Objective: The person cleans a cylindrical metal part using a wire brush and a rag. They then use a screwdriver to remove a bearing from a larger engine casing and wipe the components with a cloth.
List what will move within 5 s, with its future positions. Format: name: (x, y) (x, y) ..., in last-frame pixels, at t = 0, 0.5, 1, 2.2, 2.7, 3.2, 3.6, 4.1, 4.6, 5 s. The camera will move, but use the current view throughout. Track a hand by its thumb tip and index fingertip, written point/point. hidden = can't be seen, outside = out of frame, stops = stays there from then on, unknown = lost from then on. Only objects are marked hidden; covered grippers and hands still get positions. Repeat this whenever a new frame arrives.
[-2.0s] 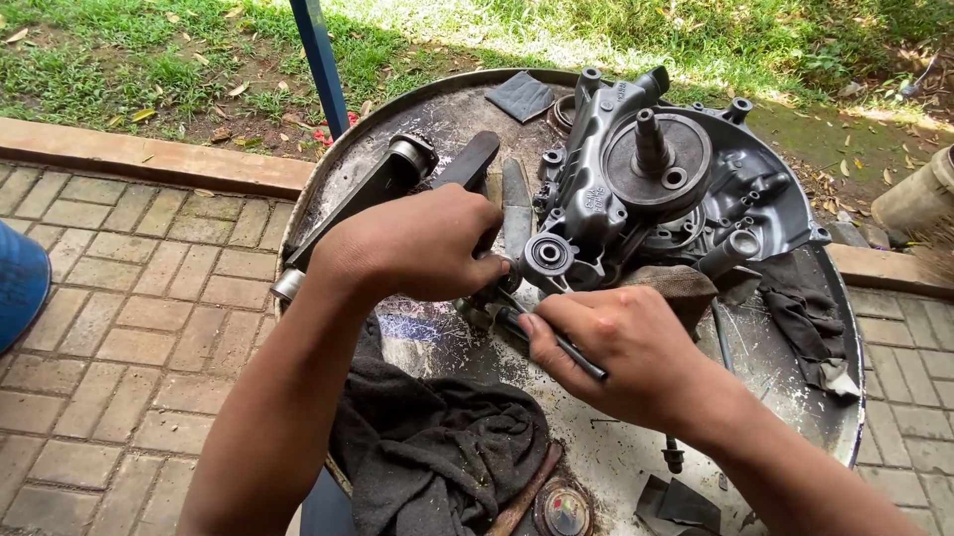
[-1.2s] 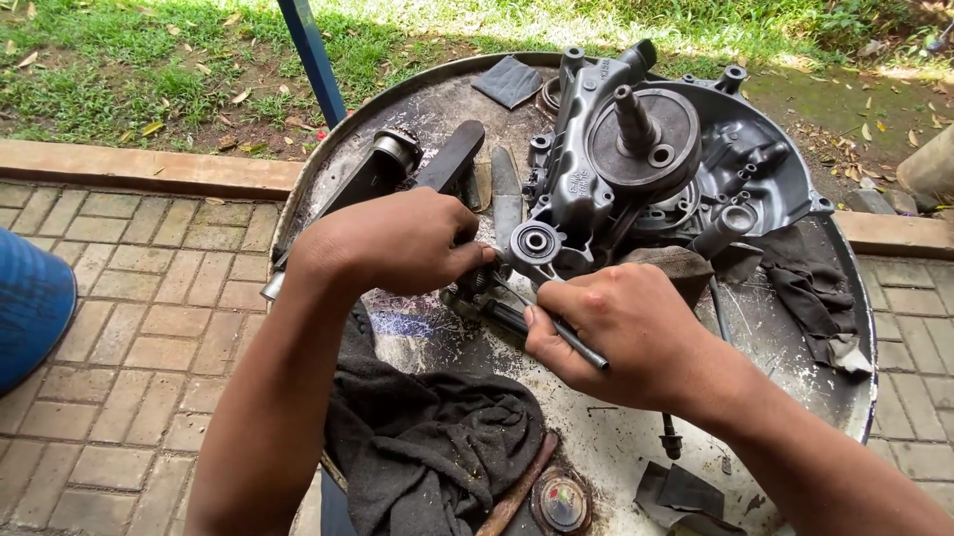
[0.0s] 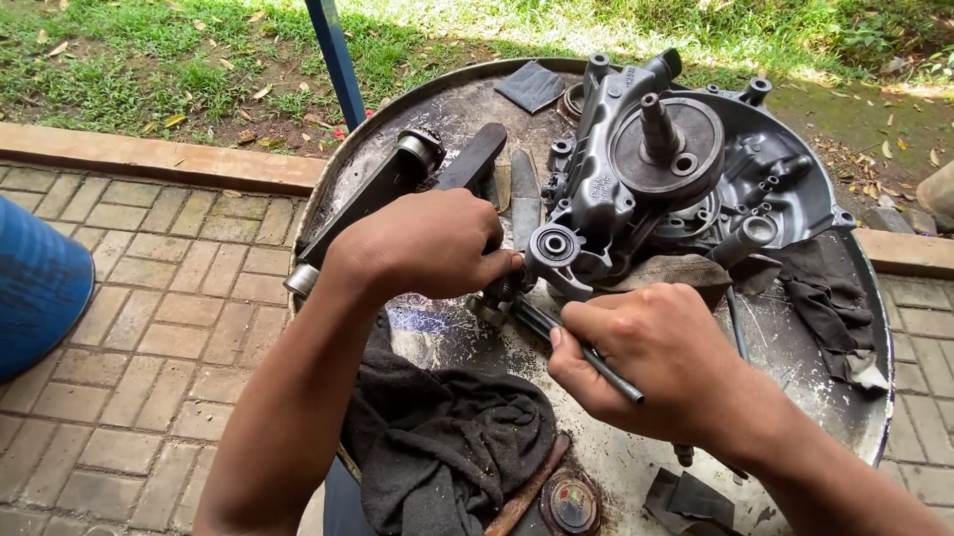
small thin metal wire brush: (581, 348) (567, 333) (593, 336) (576, 322) (544, 342) (561, 324) (732, 283) (587, 374) stops
small dirty beige rag: (678, 274) (678, 274) (678, 274) (678, 274) (678, 274) (678, 274) (678, 274) (678, 274) (647, 311) (689, 225)
left hand: (512, 263)/(482, 280) (517, 260)/(486, 271) (513, 260)/(478, 276) (508, 264)/(472, 271) (506, 261)/(465, 257) (501, 252)/(463, 258) (535, 273)/(486, 267) (527, 273)/(479, 272) (507, 280)/(464, 265) (512, 253)/(468, 256)
right hand: (564, 335)/(598, 362) (547, 317)/(580, 344) (569, 324)/(608, 354) (573, 323)/(582, 326) (527, 334)/(552, 340) (541, 329)/(544, 311) (710, 276)/(695, 276) (772, 248)/(777, 268) (682, 298)/(665, 279) (778, 204)/(773, 180)

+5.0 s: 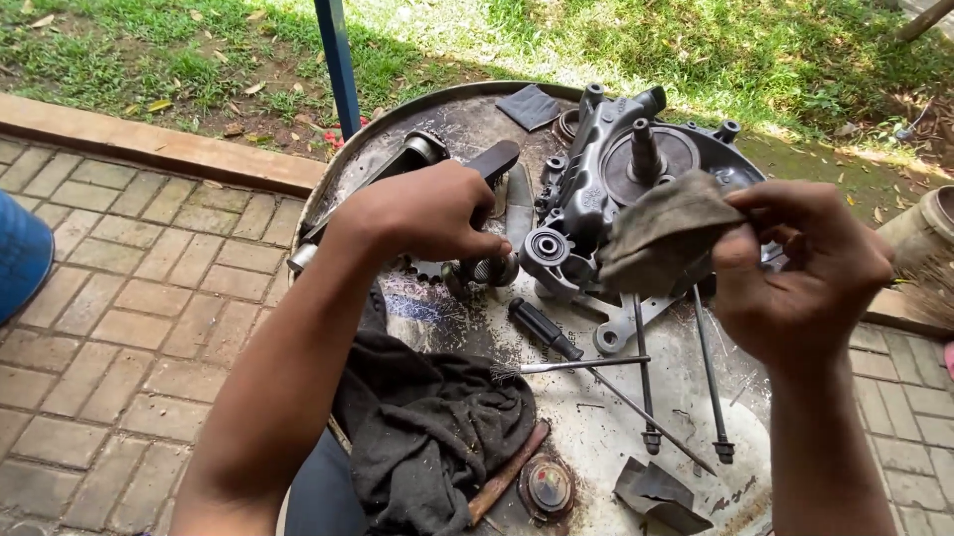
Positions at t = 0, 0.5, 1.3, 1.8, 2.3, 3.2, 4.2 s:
cylindrical metal camshaft with bearings: (484, 268) (475, 281) (538, 248) (567, 257) (518, 165) (573, 205) (532, 184)
small dirty beige rag: (668, 231) (552, 279) (535, 298) (560, 299) (622, 270) (680, 252) (644, 213)
left hand: (506, 251)/(466, 249) (524, 252)/(469, 252) (565, 194)/(529, 211) (582, 222)/(556, 226) (515, 139)/(486, 166) (560, 199)/(516, 209) (531, 153)/(514, 164)
right hand: (742, 221)/(739, 200) (601, 260)/(606, 239) (565, 255)/(555, 246) (551, 284)/(564, 308) (616, 276)/(603, 270) (678, 295)/(636, 263) (575, 319)/(541, 280)

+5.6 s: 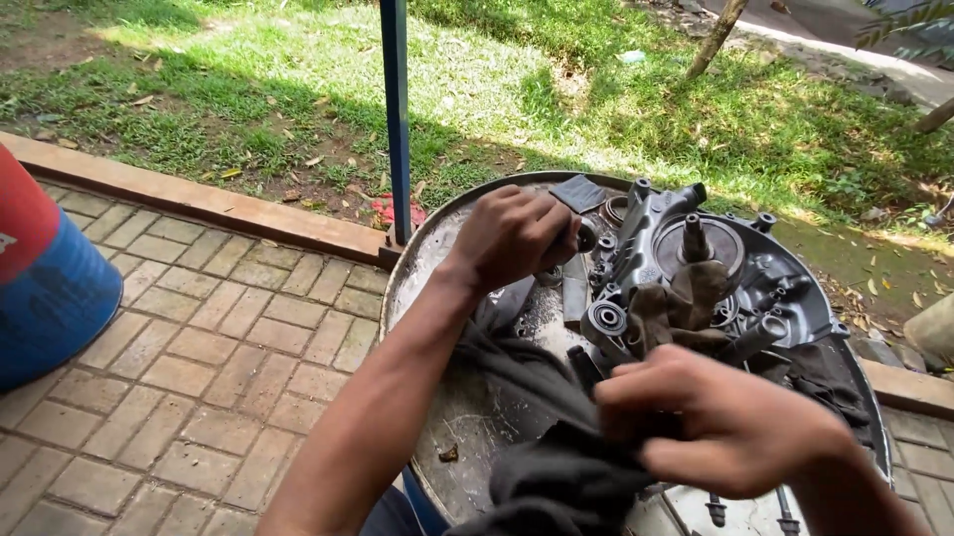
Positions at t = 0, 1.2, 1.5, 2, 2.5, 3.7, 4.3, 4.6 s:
cylindrical metal camshaft with bearings: (578, 238) (591, 262) (594, 273) (585, 282) (577, 291) hidden hidden hidden
large dark grey cloth: (559, 454) (544, 384) (534, 386) (534, 387) (539, 392) (577, 360) (555, 359) (550, 364)
left hand: (577, 224)/(562, 230) (592, 245)/(564, 252) (595, 257)/(569, 266) (573, 286)/(550, 293) (582, 275)/(540, 293) (607, 278)/(583, 286) (617, 255)/(567, 292) (613, 260)/(564, 296)
right hand: (651, 447)/(659, 445) (585, 324)/(583, 289) (572, 348)/(580, 292) (552, 359)/(565, 322) (579, 352)/(599, 321) (615, 325)/(621, 321) (606, 368)/(603, 326) (603, 354)/(614, 353)

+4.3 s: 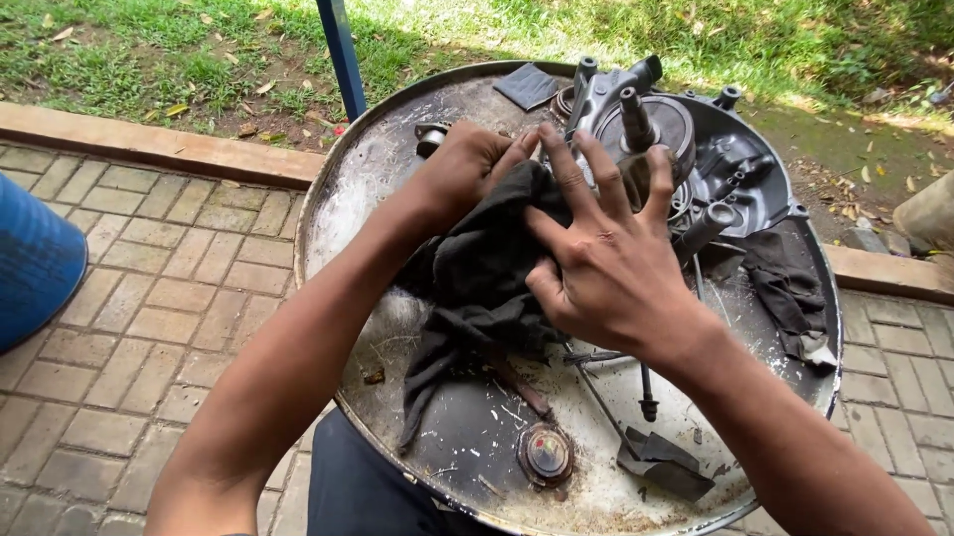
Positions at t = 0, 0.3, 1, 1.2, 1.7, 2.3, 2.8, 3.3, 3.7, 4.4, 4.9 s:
cylindrical metal camshaft with bearings: hidden hidden (539, 174) (544, 162) (537, 162) (539, 158) (516, 191) (517, 198) (466, 147) (476, 163) (478, 157)
large dark grey cloth: (484, 268) (480, 271) (485, 274) (487, 274) (491, 274) (511, 320) (506, 324) (533, 315) (501, 288) (510, 283) (474, 375)
left hand: (543, 143)/(491, 193) (542, 149)/(491, 198) (536, 162)/(512, 189) (535, 156)/(507, 184) (524, 150)/(477, 187) (544, 189)/(484, 205) (541, 223)/(566, 164) (547, 202)/(566, 187) (465, 118)/(490, 145) (479, 150)/(507, 154) (495, 169)/(503, 165)
right hand: (533, 271)/(533, 227) (531, 257)/(548, 255) (550, 261)/(542, 254) (551, 266)/(503, 208) (518, 277)/(514, 256) (557, 265)/(510, 203) (515, 229)/(497, 248) (532, 247)/(541, 268) (514, 304)/(544, 315) (513, 304)/(529, 283) (498, 340)/(492, 336)

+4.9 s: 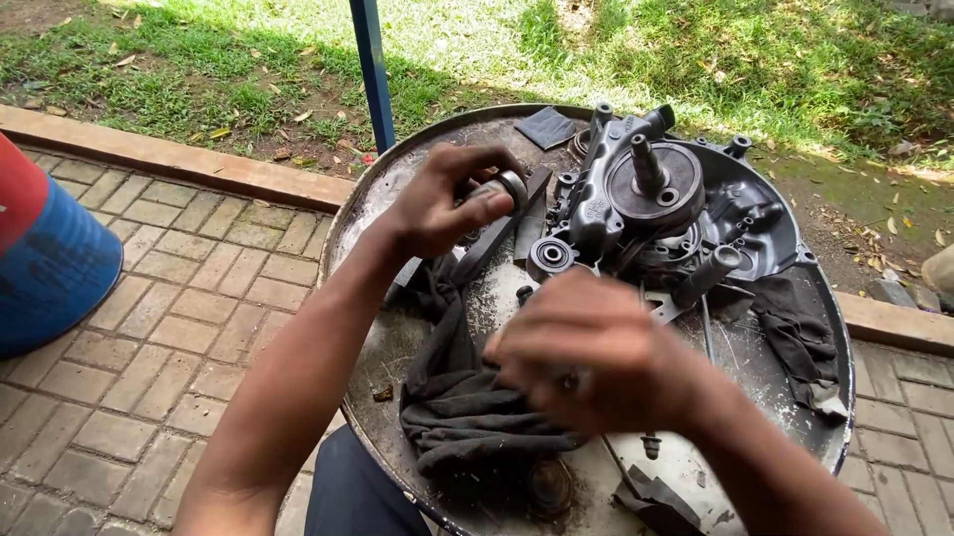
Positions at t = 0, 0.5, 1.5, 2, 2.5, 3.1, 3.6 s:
cylindrical metal camshaft with bearings: (495, 194) (572, 235) (603, 239) (612, 239) (548, 201) (414, 143) (418, 150)
left hand: (510, 206)/(518, 202) (608, 204)/(610, 206) (585, 301)/(610, 237) (592, 248)/(584, 251) (532, 191)/(515, 194) (410, 126)/(384, 140) (426, 127)/(401, 131)
right hand: (503, 365)/(497, 360) (567, 284)/(580, 210) (602, 260)/(626, 223) (638, 220)/(645, 221) (589, 229)/(594, 180) (585, 251)/(584, 215) (677, 185)/(673, 174)

